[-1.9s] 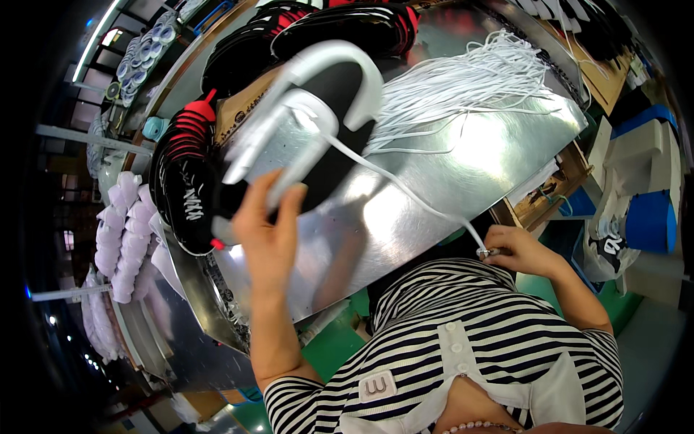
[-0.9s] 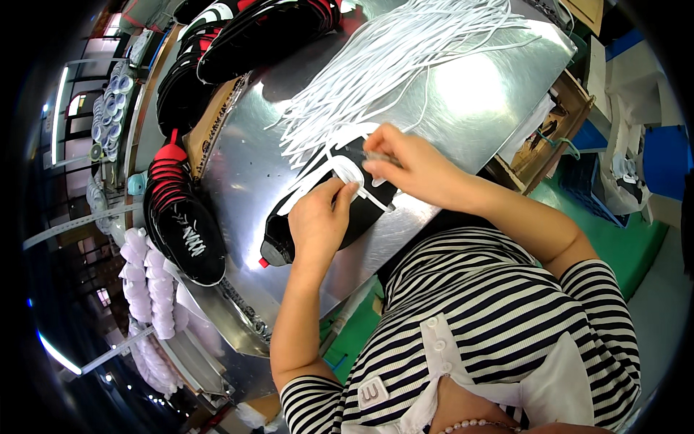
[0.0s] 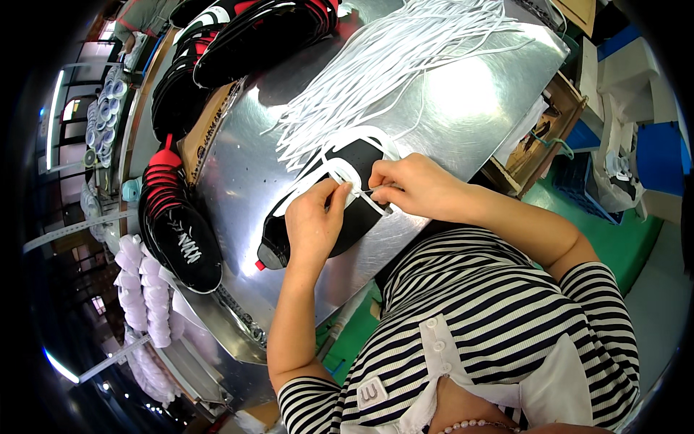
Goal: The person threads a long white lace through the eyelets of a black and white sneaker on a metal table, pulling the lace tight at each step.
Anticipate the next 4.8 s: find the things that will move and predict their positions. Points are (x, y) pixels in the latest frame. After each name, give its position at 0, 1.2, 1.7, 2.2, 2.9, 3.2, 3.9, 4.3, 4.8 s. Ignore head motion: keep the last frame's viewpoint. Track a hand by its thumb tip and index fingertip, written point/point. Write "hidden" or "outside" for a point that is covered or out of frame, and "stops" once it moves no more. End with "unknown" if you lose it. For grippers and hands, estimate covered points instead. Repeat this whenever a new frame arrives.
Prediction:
black and white sneaker: (329, 199) (336, 222) (347, 235) (329, 233) (335, 230) (341, 223) (343, 219) (353, 222) (349, 226)
long white shoelace: (363, 195) (361, 196) (427, 235) (414, 238) (347, 200) (363, 207) (369, 213) (365, 201) (358, 203)
small metal lacing awl: (380, 188) hidden (409, 216) (405, 218) (352, 162) (379, 173) (381, 209) (384, 208) (388, 206)
left hand: (346, 187)/(335, 197) (363, 225)/(360, 206) (400, 257)/(395, 238) (376, 254)/(370, 234) (370, 223)/(356, 220) (356, 214)/(353, 215) (356, 219)/(353, 209) (373, 225)/(372, 212) (373, 225)/(364, 211)
right hand: (376, 196)/(380, 189) (367, 198)/(368, 187) (405, 219)/(403, 209) (409, 219)/(397, 208) (351, 171)/(337, 157) (374, 183)/(376, 172) (385, 215)/(389, 207) (385, 220)/(383, 205) (375, 220)/(375, 208)

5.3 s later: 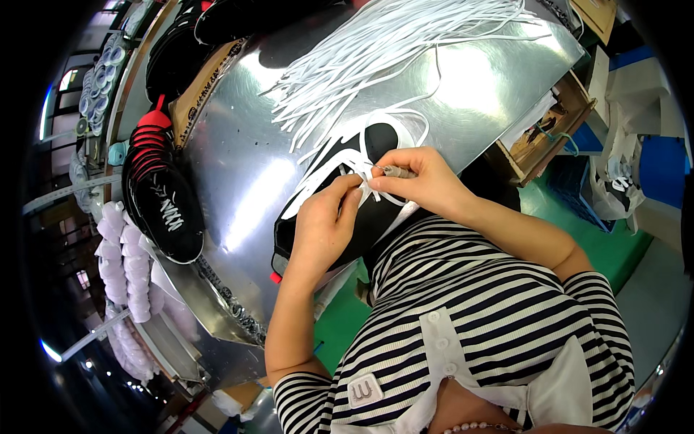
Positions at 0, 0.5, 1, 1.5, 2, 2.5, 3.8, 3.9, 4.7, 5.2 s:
black and white sneaker: (343, 197) (337, 192) (338, 196) (334, 199) (334, 202) (339, 203) (324, 184) (323, 186) (340, 187) (331, 186)
long white shoelace: (367, 174) (379, 161) (363, 97) (358, 145) (354, 155) (354, 155) (364, 205) (363, 206) (376, 199) (331, 198)
small metal lacing awl: (395, 171) (400, 156) (438, 67) (379, 177) (387, 193) (380, 194) (424, 130) (421, 133) (420, 132) (411, 129)
left hand: (357, 192)/(355, 184) (364, 208)/(352, 189) (351, 208)/(344, 195) (359, 195)/(350, 190) (361, 200)/(348, 195) (363, 205)/(355, 190) (336, 215)/(343, 198) (342, 212)/(352, 203) (354, 181)/(353, 177) (215, 226)/(213, 225)
right hand: (373, 184)/(376, 185) (383, 170)/(379, 167) (416, 82)/(407, 83) (361, 187)/(361, 177) (390, 198)/(394, 187) (389, 196)/(394, 190) (389, 157)/(398, 125) (390, 163)/(399, 130) (396, 152)/(409, 135) (387, 155)/(402, 139)

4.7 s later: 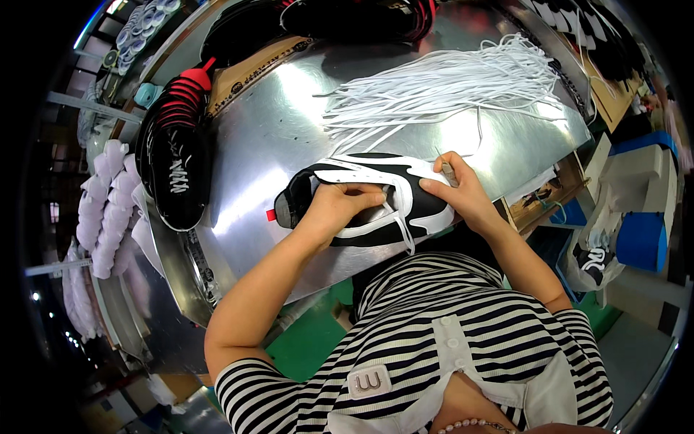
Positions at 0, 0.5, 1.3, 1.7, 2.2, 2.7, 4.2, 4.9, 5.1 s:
black and white sneaker: (367, 201) (361, 196) (361, 189) (364, 190) (363, 188) (373, 182) (376, 203) stops
long white shoelace: (397, 219) (349, 210) (370, 178) (384, 179) (312, 182) (294, 183) (405, 210) (412, 211) (407, 208)
small metal lacing awl: (448, 173) (442, 168) (439, 168) (429, 181) (414, 160) (424, 152) (403, 186) (400, 188) (397, 186)
left hand: (382, 199)/(380, 195) (229, 200)/(227, 199) (336, 189)/(334, 188) (349, 187)/(347, 185) (198, 179)/(198, 175) (157, 213)/(158, 208) (387, 185)/(385, 195) (387, 189)/(390, 204) (383, 195)/(386, 213)
right hand: (424, 184)/(437, 173) (417, 184)/(431, 174) (416, 173)/(424, 159) (411, 186)/(412, 163) (414, 162)/(412, 143) (412, 155)/(411, 142) (395, 195)/(401, 177) (407, 194)/(408, 186) (401, 196)/(403, 185)

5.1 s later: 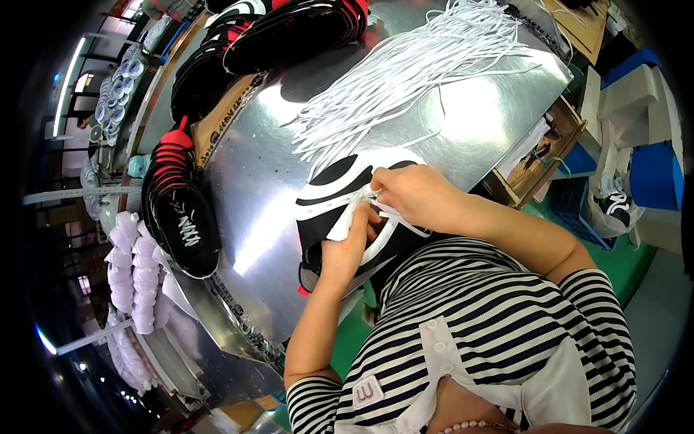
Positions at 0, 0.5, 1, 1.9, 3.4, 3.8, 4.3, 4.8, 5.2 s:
long white shoelace: (390, 212) (393, 222) (387, 224) (398, 229) (391, 221) (394, 224) (394, 228) (394, 228) (397, 237)
small metal lacing awl: (376, 192) hidden hidden hidden (395, 201) (395, 202) (381, 206) (384, 207) hidden
left hand: (365, 204)/(374, 221) (360, 216)/(373, 224) (345, 216)/(367, 225) (362, 217)/(377, 228) (369, 212)/(367, 203) (367, 212)/(371, 223) (369, 214)/(370, 224) (368, 215)/(369, 223) (374, 224)/(371, 215)
right hand: (382, 201)/(382, 190) (381, 204)/(380, 188) (371, 200)/(370, 188) (379, 203)/(382, 194) (384, 219)/(383, 200) (382, 220)/(383, 203) (386, 212)/(390, 205) (387, 211)/(388, 205) (379, 214)/(381, 204)

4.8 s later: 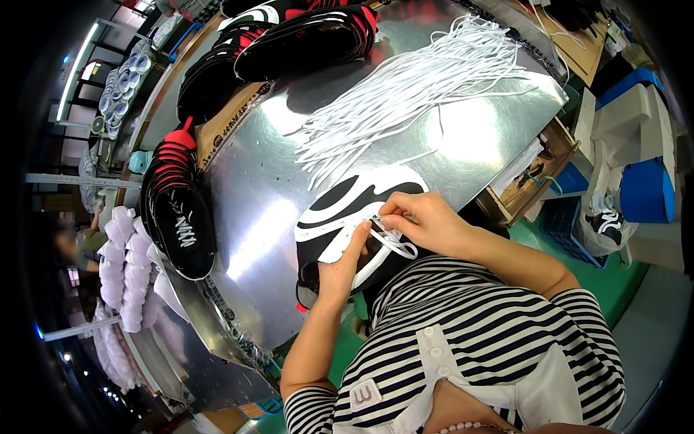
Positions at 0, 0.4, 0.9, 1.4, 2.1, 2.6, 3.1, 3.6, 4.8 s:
black and white sneaker: (360, 226) (361, 234) (364, 224) (368, 223) (359, 218) (362, 215) (360, 214) (361, 218) (373, 218)
long white shoelace: (390, 239) (393, 248) (394, 224) (388, 222) (386, 220) (382, 213) (372, 213) (376, 222) (391, 229)
small metal lacing awl: (382, 218) hidden hidden hidden hidden hidden hidden hidden (392, 242)
left hand: (366, 225)/(367, 233) (371, 235)/(368, 226) (368, 226)/(364, 216) (357, 234)/(358, 232) (368, 243)/(360, 235) (368, 238)/(352, 233) (372, 239)/(363, 232) (379, 247)/(374, 236) (393, 260)/(386, 260)
right hand: (385, 222)/(386, 216) (376, 225)/(379, 216) (377, 184)/(373, 182) (370, 181)/(371, 175) (388, 193)/(384, 182) (398, 239)/(397, 228) (379, 231)/(382, 221) (386, 234)/(390, 223) (400, 240)/(398, 232)

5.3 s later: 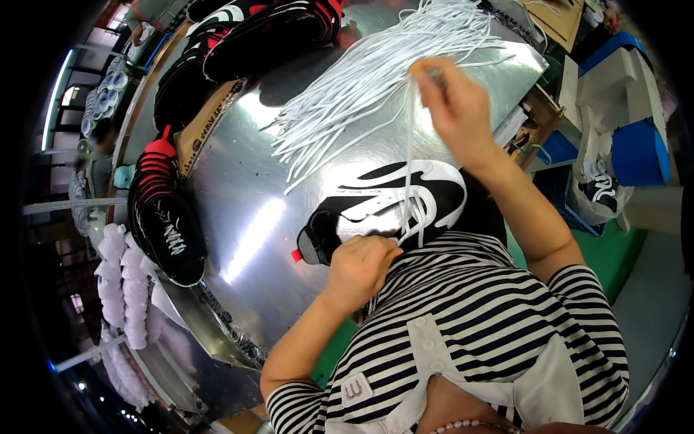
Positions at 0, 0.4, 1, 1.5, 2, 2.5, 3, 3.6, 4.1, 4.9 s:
black and white sneaker: (382, 208) (371, 208) (371, 212) (366, 218) (367, 215) (365, 215) (361, 208) (362, 199) stops
long white shoelace: (409, 184) (392, 206) (394, 213) (393, 220) (389, 226) (390, 219) (389, 214) (388, 200) (390, 202) (389, 193)
small metal lacing awl: (435, 76) (381, 177) (390, 182) (394, 192) (390, 205) (390, 198) (388, 187) (385, 174) (384, 177) (379, 156)
left hand: (397, 249)/(387, 242) (368, 208)/(338, 187) (379, 209)/(349, 193) (373, 215)/(345, 204) (374, 216)/(348, 202) (370, 216)/(345, 203) (359, 215)/(341, 194) (355, 202)/(335, 183) (358, 202)/(335, 185) (355, 199)/(331, 179)
right hand: (414, 92)/(409, 81) (370, 191)/(369, 186) (377, 196)/(377, 193) (393, 202)/(387, 189) (384, 218)/(385, 204) (390, 208)/(394, 200) (383, 196)/(385, 185) (378, 182)/(381, 176) (381, 188)/(384, 183) (379, 164)/(375, 157)

